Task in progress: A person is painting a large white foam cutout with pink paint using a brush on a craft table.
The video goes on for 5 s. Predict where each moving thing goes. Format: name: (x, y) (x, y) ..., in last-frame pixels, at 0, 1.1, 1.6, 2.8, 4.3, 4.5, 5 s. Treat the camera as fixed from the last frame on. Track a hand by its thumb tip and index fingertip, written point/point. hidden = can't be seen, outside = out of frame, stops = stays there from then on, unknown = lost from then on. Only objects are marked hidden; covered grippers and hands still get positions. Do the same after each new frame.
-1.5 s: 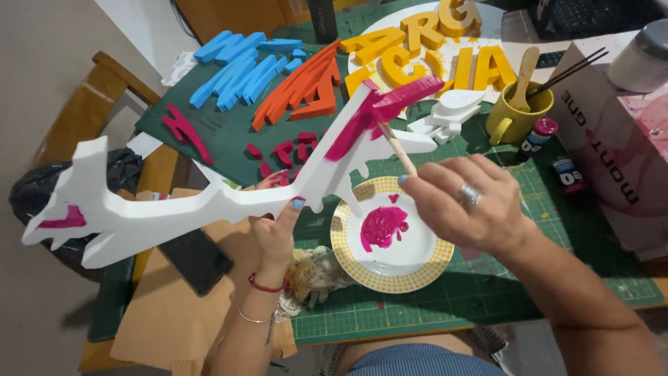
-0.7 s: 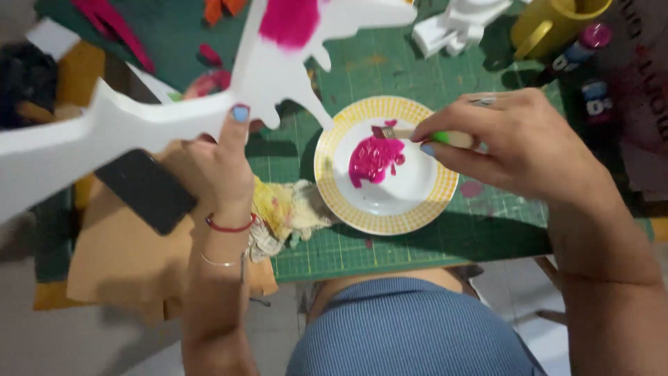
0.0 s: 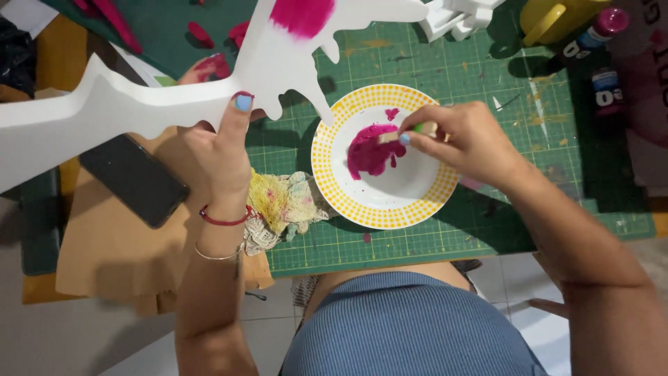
large white foam cutout: (193, 102) (266, 141) (265, 136) (267, 136) (269, 137) (272, 137) (275, 134)
wooden-handled paintbrush: (405, 134) (557, 45) (532, 37) (516, 29) (545, 33) (536, 15) (465, 82)
left hand: (245, 94)/(211, 70) (293, 133)/(273, 96) (290, 131)/(270, 96) (299, 125)/(276, 94) (300, 125)/(278, 92) (301, 130)/(280, 95) (305, 125)/(283, 90)
right hand: (406, 139)/(402, 130) (619, 42)/(588, 39) (572, 35)/(545, 51) (551, 18)/(525, 31) (596, 14)/(571, 20) outside/(556, 0) (500, 77)/(482, 75)

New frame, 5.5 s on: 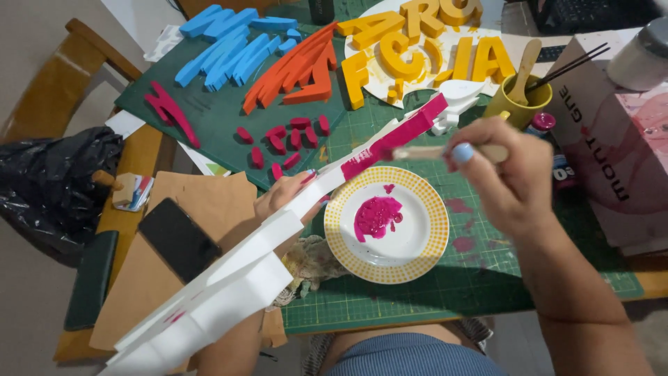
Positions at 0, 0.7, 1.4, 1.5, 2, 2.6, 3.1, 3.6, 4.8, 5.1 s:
large white foam cutout: (300, 205) (302, 201) (300, 207) (300, 204) (295, 205) (299, 208) (303, 211) (261, 215) (269, 211) (291, 214)
wooden-handled paintbrush: (440, 153) (386, 176) (377, 176) (355, 201) (387, 176) (346, 212) (377, 176) (408, 191) (421, 176) (370, 176)
left hand: (322, 195)/(307, 175) (324, 196)/(306, 176) (320, 192)/(302, 171) (320, 193)/(302, 171) (323, 194)/(305, 168) (312, 197)/(307, 173) (327, 187)/(310, 169) (307, 187)/(280, 154) (318, 192)/(305, 167) (321, 196)/(306, 175)
right hand: (460, 145)/(448, 151) (379, 199)/(380, 191) (380, 203)/(374, 196) (357, 229)/(353, 219) (403, 207)/(390, 198) (355, 238)/(348, 229) (390, 181)/(377, 174) (418, 188)/(408, 186) (435, 169)/(435, 169) (384, 168)/(378, 170)

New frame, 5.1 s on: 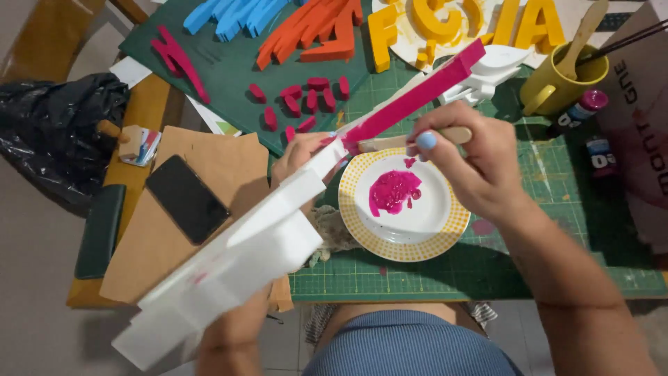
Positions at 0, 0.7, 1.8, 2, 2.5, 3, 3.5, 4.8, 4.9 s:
large white foam cutout: (308, 178) (316, 175) (312, 175) (309, 173) (313, 181) (284, 157) (286, 142) (280, 139) (277, 139)
wooden-handled paintbrush: (407, 140) (406, 138) (400, 145) (449, 118) (422, 133) (475, 117) (449, 90) (429, 115) (450, 95)
left hand: (341, 160)/(327, 136) (338, 157)/(331, 142) (344, 157)/(331, 142) (345, 158)/(323, 140) (345, 163)/(331, 155) (331, 152)/(317, 138) (339, 156)/(330, 135) (340, 153)/(328, 125) (339, 151)/(327, 124)
right hand: (424, 132)/(416, 134) (421, 133)/(412, 132) (413, 148)/(405, 141) (473, 109)/(461, 108) (435, 134)/(430, 121) (493, 119)/(480, 108) (463, 93)/(451, 80) (445, 120)/(428, 106) (469, 104)/(454, 91)

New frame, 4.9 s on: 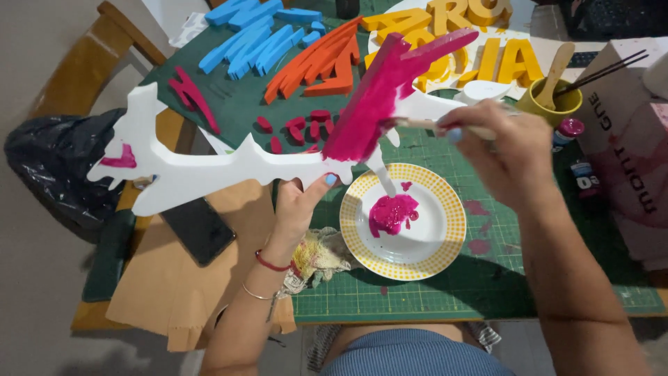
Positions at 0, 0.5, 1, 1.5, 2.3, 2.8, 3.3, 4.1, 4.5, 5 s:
large white foam cutout: (282, 167) (285, 167) (295, 169) (296, 170) (288, 165) (290, 165) (289, 164) (288, 158) (282, 161) (277, 158)
wooden-handled paintbrush: (436, 126) (456, 113) (447, 122) (421, 146) (492, 99) (519, 86) (530, 82) (512, 131) (413, 205) (437, 186)
left hand: (339, 177)/(328, 152) (336, 176)/(335, 159) (343, 182)/(344, 166) (346, 185)/(339, 163) (337, 178)/(335, 156) (338, 180)/(336, 158) (337, 178)/(337, 160) (297, 170)/(306, 152) (292, 170)/(291, 150) (285, 166)/(288, 146)
right hand: (453, 134)/(439, 123) (469, 112)/(461, 109) (461, 120)/(455, 120) (444, 150)/(428, 141) (511, 93)/(508, 89) (548, 79)/(541, 74) (573, 71)/(561, 68) (535, 118)/(533, 116) (419, 198)/(422, 208) (439, 189)/(433, 180)

